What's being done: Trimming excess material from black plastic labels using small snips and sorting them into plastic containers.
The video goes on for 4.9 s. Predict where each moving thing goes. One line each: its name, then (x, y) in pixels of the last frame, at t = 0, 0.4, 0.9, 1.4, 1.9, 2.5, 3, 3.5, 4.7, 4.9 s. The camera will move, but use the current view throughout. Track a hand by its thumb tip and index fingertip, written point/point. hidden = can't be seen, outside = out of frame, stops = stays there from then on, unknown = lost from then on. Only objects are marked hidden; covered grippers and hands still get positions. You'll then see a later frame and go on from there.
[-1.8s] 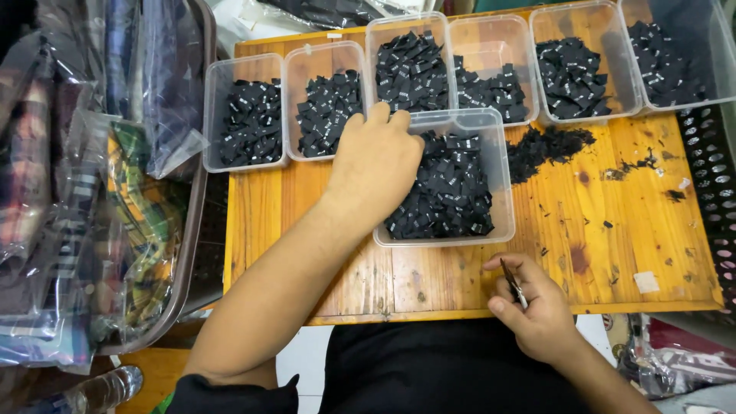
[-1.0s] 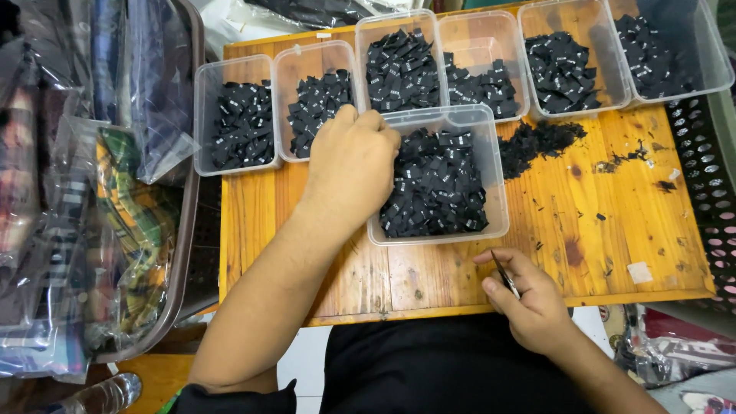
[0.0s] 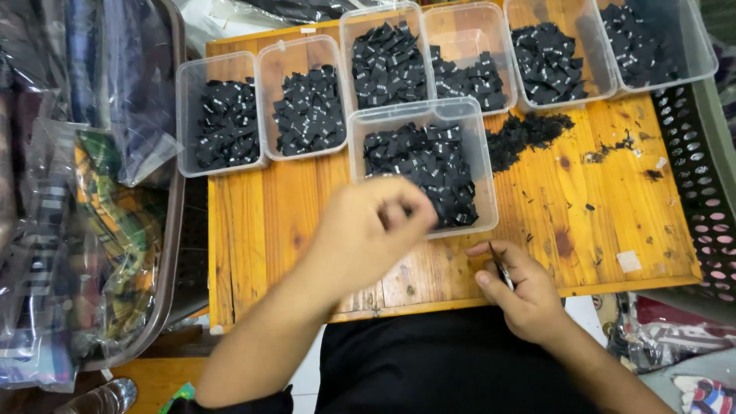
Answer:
small metal thread snips: (503, 269) (511, 280) (505, 273) (503, 270) (474, 272) (471, 275) (471, 275) (470, 275) (457, 268) (454, 264)
small black label: hidden (466, 277) (468, 270) (465, 270) (458, 263) (460, 265) (460, 265) (461, 266) (446, 260) (444, 259)
left hand: (429, 214)/(433, 224) (456, 279)/(459, 279) (463, 272)/(467, 266) (462, 277)/(465, 272) (453, 267)/(457, 257) (457, 269)/(459, 263) (458, 270)/(459, 266) (459, 268)/(460, 264) (441, 263)/(444, 261) (438, 263)/(440, 260)
right hand: (481, 275)/(471, 253) (477, 289)/(472, 273) (471, 275)/(471, 270) (472, 274)/(472, 269) (486, 273)/(467, 290) (477, 278)/(467, 292) (476, 277)/(468, 293) (479, 276)/(468, 293) (468, 271)/(466, 290) (465, 266)/(465, 289)

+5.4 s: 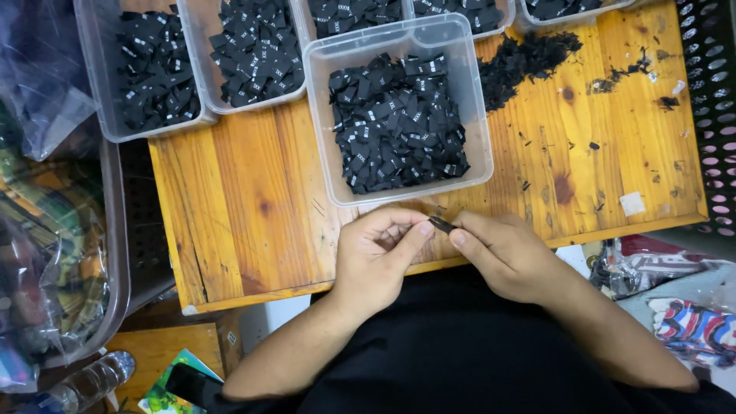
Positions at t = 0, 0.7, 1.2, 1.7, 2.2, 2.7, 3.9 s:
small metal thread snips: (445, 225) (496, 213) (499, 222) (498, 217) (499, 217) (498, 220) (460, 235)
small black label: (432, 220) (450, 236) (457, 239) (457, 237) (460, 237) (455, 231) (442, 228)
left hand: (423, 225)/(428, 219) (450, 244)/(456, 229) (452, 238)/(451, 228) (454, 241)/(452, 228) (462, 241)/(454, 236) (453, 237)/(454, 225) (438, 231)/(442, 226)
right hand: (458, 226)/(458, 252) (472, 227)/(466, 223) (468, 246)/(466, 231) (468, 236)/(464, 228) (465, 237)/(464, 230) (472, 230)/(463, 221) (464, 240)/(453, 248)

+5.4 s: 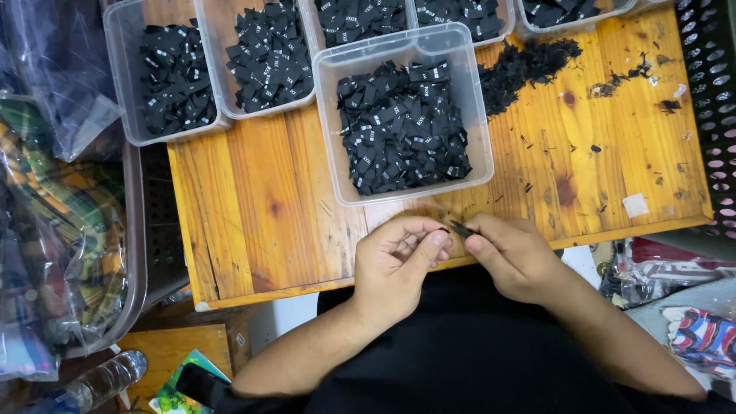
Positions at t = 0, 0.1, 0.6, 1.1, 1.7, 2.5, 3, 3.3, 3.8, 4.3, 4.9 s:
small metal thread snips: (463, 230) (462, 229) (462, 237) (484, 218) (513, 214) (521, 208) (521, 208) (532, 205) (520, 211) (518, 217) (517, 221)
small black label: (445, 230) (446, 230) (446, 231) (452, 225) (472, 233) (477, 227) (472, 226) (286, 128) (256, 91) hidden hidden
left hand: (441, 233)/(445, 227) (441, 234)/(445, 227) (442, 236)/(445, 230) (448, 231)/(453, 220) (466, 242)/(473, 216) (459, 244)/(473, 242) (461, 235)/(469, 231) (276, 140)/(291, 153) (254, 98)/(270, 117) (269, 113)/(269, 78) (368, 133)/(381, 129)
right hand: (473, 231)/(464, 252) (472, 232)/(463, 250) (465, 238)/(464, 255) (491, 218)/(480, 253) (478, 226)/(477, 222) (490, 218)/(487, 221) (499, 222)/(487, 217) (507, 223)/(496, 214) (495, 225)/(481, 222) (494, 232)/(478, 226) (491, 233)/(479, 227)

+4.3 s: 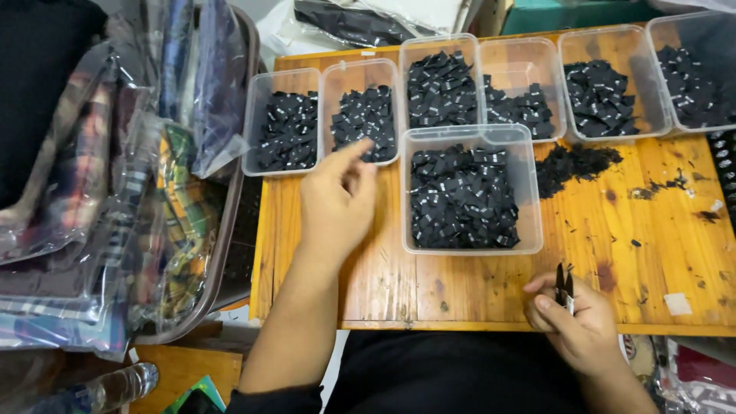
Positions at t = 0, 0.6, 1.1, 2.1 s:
small metal thread snips: (565, 291) (563, 295) (562, 293) (538, 297)
small black label: hidden hidden (484, 216) (502, 293)
left hand: (369, 167)/(374, 142) (436, 196)/(447, 194) (482, 219)/(482, 224) (504, 294)/(506, 285)
right hand: (540, 301)/(524, 293) (537, 302)/(525, 295) (541, 301)/(527, 294) (505, 301)/(511, 297)

